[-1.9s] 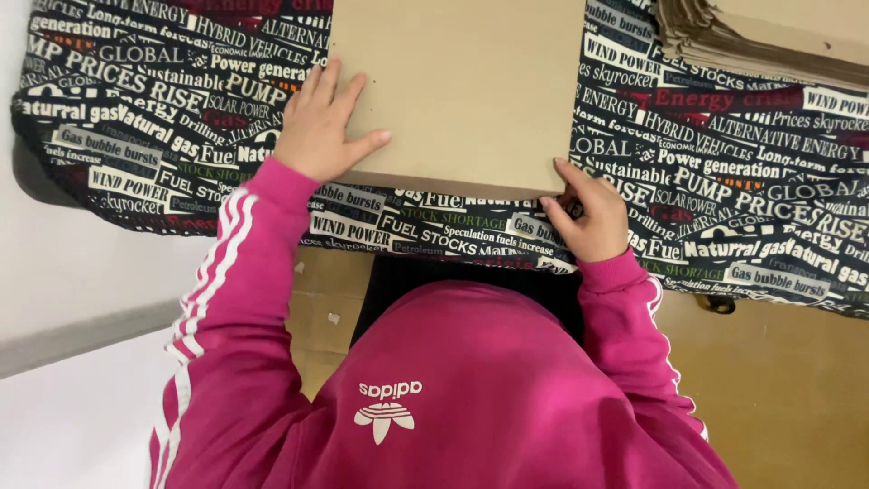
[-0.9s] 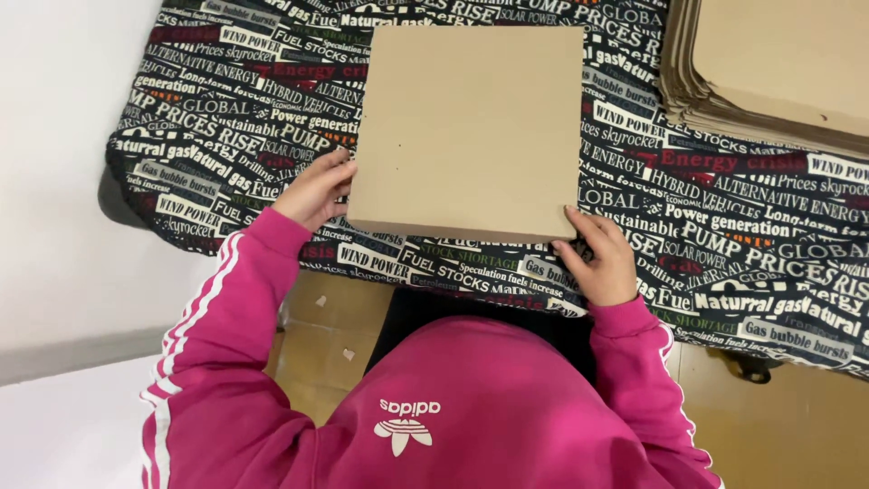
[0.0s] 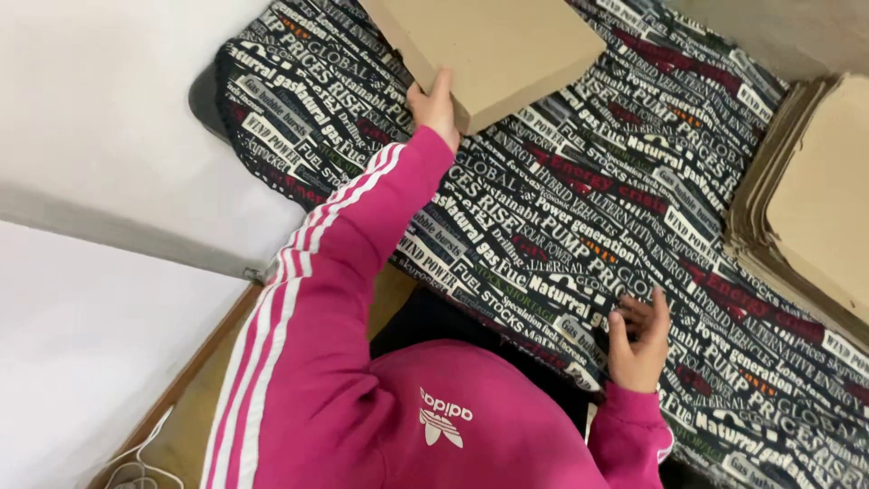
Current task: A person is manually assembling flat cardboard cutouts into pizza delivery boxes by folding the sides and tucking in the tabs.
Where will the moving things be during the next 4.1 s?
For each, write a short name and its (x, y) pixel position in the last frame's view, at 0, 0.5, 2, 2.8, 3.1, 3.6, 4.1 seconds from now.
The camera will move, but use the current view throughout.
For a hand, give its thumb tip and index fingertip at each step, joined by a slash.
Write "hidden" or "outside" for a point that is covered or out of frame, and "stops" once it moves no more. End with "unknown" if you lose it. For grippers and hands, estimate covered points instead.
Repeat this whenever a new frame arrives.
closed cardboard pizza box: (482, 27) outside (456, 14) (456, 14) (456, 14) hidden hidden
cardboard box tray with hole: (831, 197) (831, 197) outside (863, 273) outside (658, 259) (608, 258)
left hand: (450, 72)/(426, 77) (454, 3)/(420, 15) (490, 197)/(497, 190) (496, 207)/(503, 201) (495, 209)/(502, 202) (483, 235)/(493, 223) (452, 272)/(474, 265)
right hand: (617, 321)/(659, 294) (601, 334)/(636, 310) (792, 254)/(788, 250) (772, 257)/(764, 254) outside (512, 309)/(504, 299) (768, 318)/(791, 296)

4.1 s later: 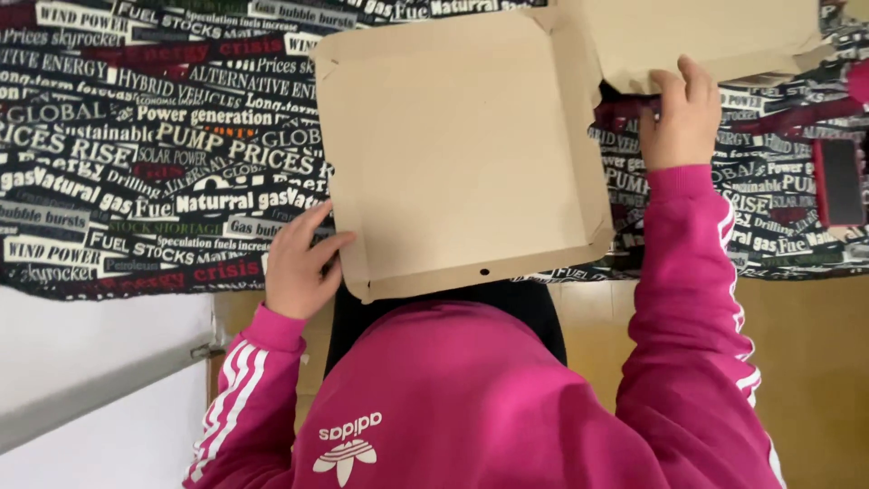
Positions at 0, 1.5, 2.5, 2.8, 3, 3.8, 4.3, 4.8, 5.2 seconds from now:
cardboard box tray with hole: (459, 152) (430, 161) (431, 160) (430, 159) (431, 156) (411, 149) (404, 139) (446, 143) (436, 148)
left hand: (335, 255)/(349, 235) (309, 248)/(325, 235) (357, 263)/(362, 263) (355, 265)/(358, 267) (356, 260)/(364, 257) (295, 226)/(301, 216) (287, 204)/(241, 167) (359, 261)/(357, 239) (341, 252)/(338, 239)
right hand: (639, 107)/(646, 76) (468, 248)/(460, 199) (395, 262)/(385, 254) (377, 266)/(373, 259) (377, 264)/(371, 257) (510, 220)/(491, 206) (476, 231)/(468, 232) (377, 250)/(373, 240) (381, 242)/(385, 237)

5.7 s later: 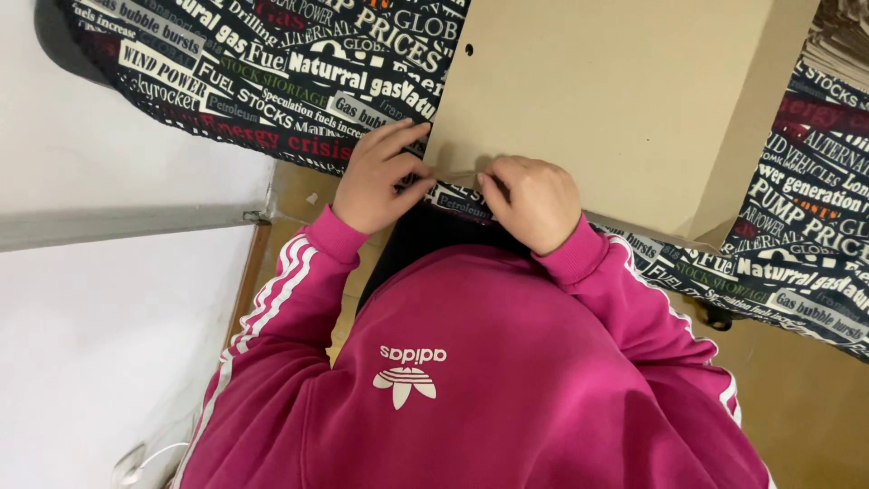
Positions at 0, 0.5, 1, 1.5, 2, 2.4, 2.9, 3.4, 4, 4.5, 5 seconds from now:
cardboard box tray with hole: (608, 98) (613, 92) (624, 95) (628, 94) (565, 84) (538, 76) (566, 84) (556, 81) (577, 84) (545, 40) (628, 88)
left hand: (432, 178)/(425, 173) (451, 176)/(449, 172) (463, 180)/(459, 177) (463, 184)/(458, 180) (384, 113)/(387, 91) (431, 136)/(422, 83) (424, 192)/(439, 175) (435, 189)/(429, 184) (455, 182)/(454, 168) (396, 68)/(396, 36) (455, 174)/(476, 161)
right hand: (484, 178)/(489, 176) (479, 185)/(480, 180) (472, 187)/(469, 178) (472, 190)/(470, 179) (713, 195)/(727, 169) (545, 199)/(541, 195) (476, 193)/(476, 179) (463, 190)/(464, 180) (605, 179)/(611, 159) (595, 169)/(589, 163) (497, 173)/(497, 157)

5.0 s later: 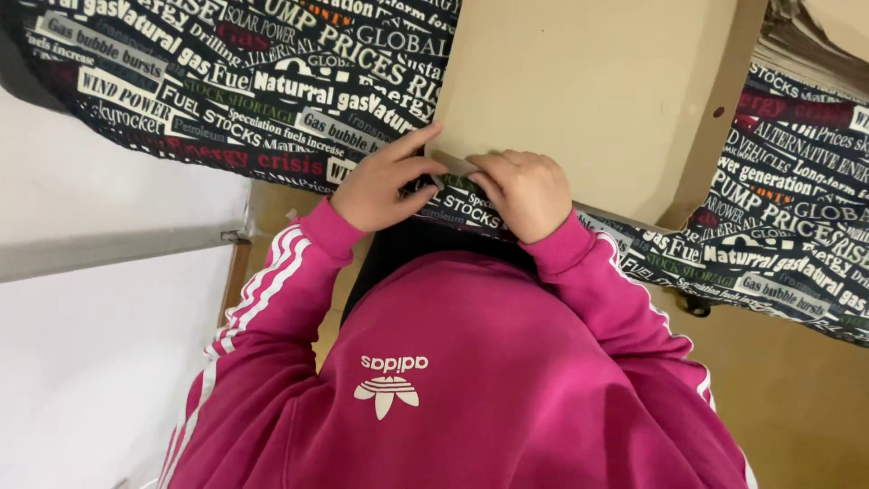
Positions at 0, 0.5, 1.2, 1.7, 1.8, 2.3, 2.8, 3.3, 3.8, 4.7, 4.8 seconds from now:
cardboard box tray with hole: (591, 88) (580, 89) (596, 69) outside outside outside outside outside outside hidden hidden
plain cardboard box tray: (842, 24) (842, 24) (842, 24) (842, 24) (842, 24) (842, 24) (842, 24) outside outside (744, 168) (719, 175)
left hand: (430, 180)/(449, 166) (432, 164)/(437, 166) (469, 186)/(466, 170) (411, 21)/(406, 19) outside outside (532, 13)/outside (493, 82)/(491, 29) (494, 84)/(492, 34) (512, 238)/(531, 190) (504, 242)/(515, 221)
right hand: (471, 176)/(470, 161) (463, 180)/(459, 169) (495, 187)/(497, 168) (694, 203)/(715, 188) (686, 198)/(706, 185) (687, 197)/(699, 185) (738, 162)/(748, 150) (800, 16)/(813, 3) (804, 12)/outside (564, 223)/(562, 219) (549, 221)/(550, 216)

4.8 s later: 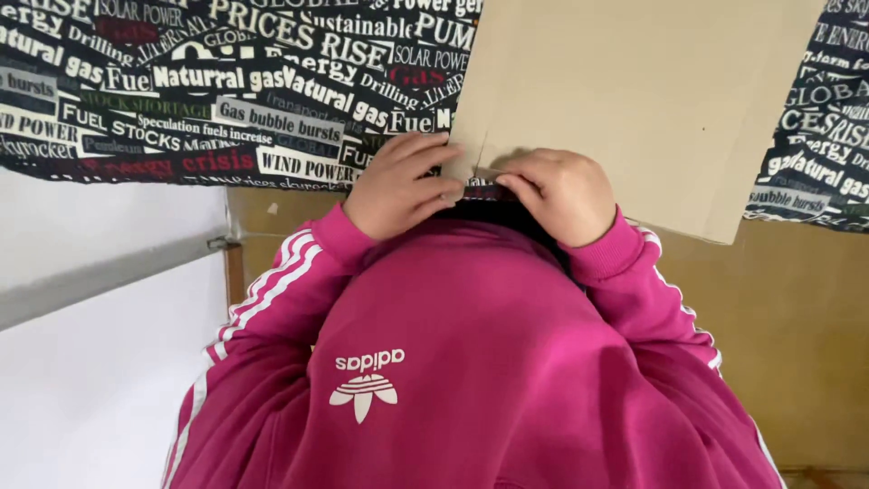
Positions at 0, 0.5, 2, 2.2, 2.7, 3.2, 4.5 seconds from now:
plain cardboard box tray: (627, 98) (635, 103) (629, 106) (624, 105) (470, 90) (460, 78) (445, 71)
left hand: (458, 209)/(464, 183) (483, 185)/(489, 186) (477, 187)/(480, 196) (477, 206)/(483, 192) (344, 216)/(327, 209) outside outside
right hand: (497, 177)/(498, 172) (512, 198)/(512, 189) (490, 196)/(487, 187) (479, 212)/(477, 202) (660, 139)/(662, 120) outside outside

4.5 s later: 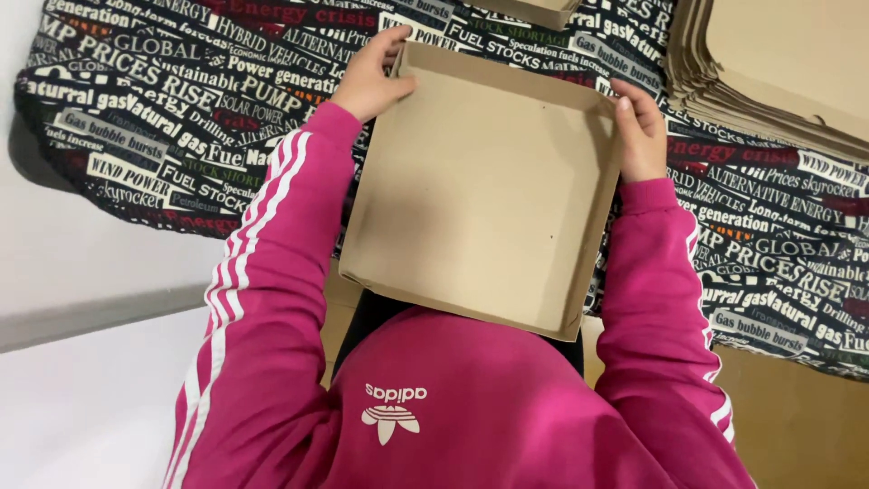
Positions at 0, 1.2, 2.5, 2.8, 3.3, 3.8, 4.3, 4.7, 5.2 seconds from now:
plain cardboard box tray: (485, 190) (485, 189) (486, 198) (489, 201) (490, 218) (487, 200) (483, 185) (484, 220) (526, 271)
left hand: (412, 80)/(407, 27) (405, 39)/(406, 59) (418, 45)/(405, 67) (417, 63)/(412, 55) (385, 233)/(381, 194) (373, 222)/(369, 178) (348, 234)/(350, 181) (328, 213)/(339, 164) (410, 28)/outside
right hand: (619, 101)/(613, 85) (620, 102)/(613, 88) (614, 109)/(609, 90) (624, 120)/(626, 95) (581, 369)/(611, 300) (547, 319)/(596, 266) (549, 324)/(586, 275) (584, 271)/(631, 233) (657, 275)/(651, 268)

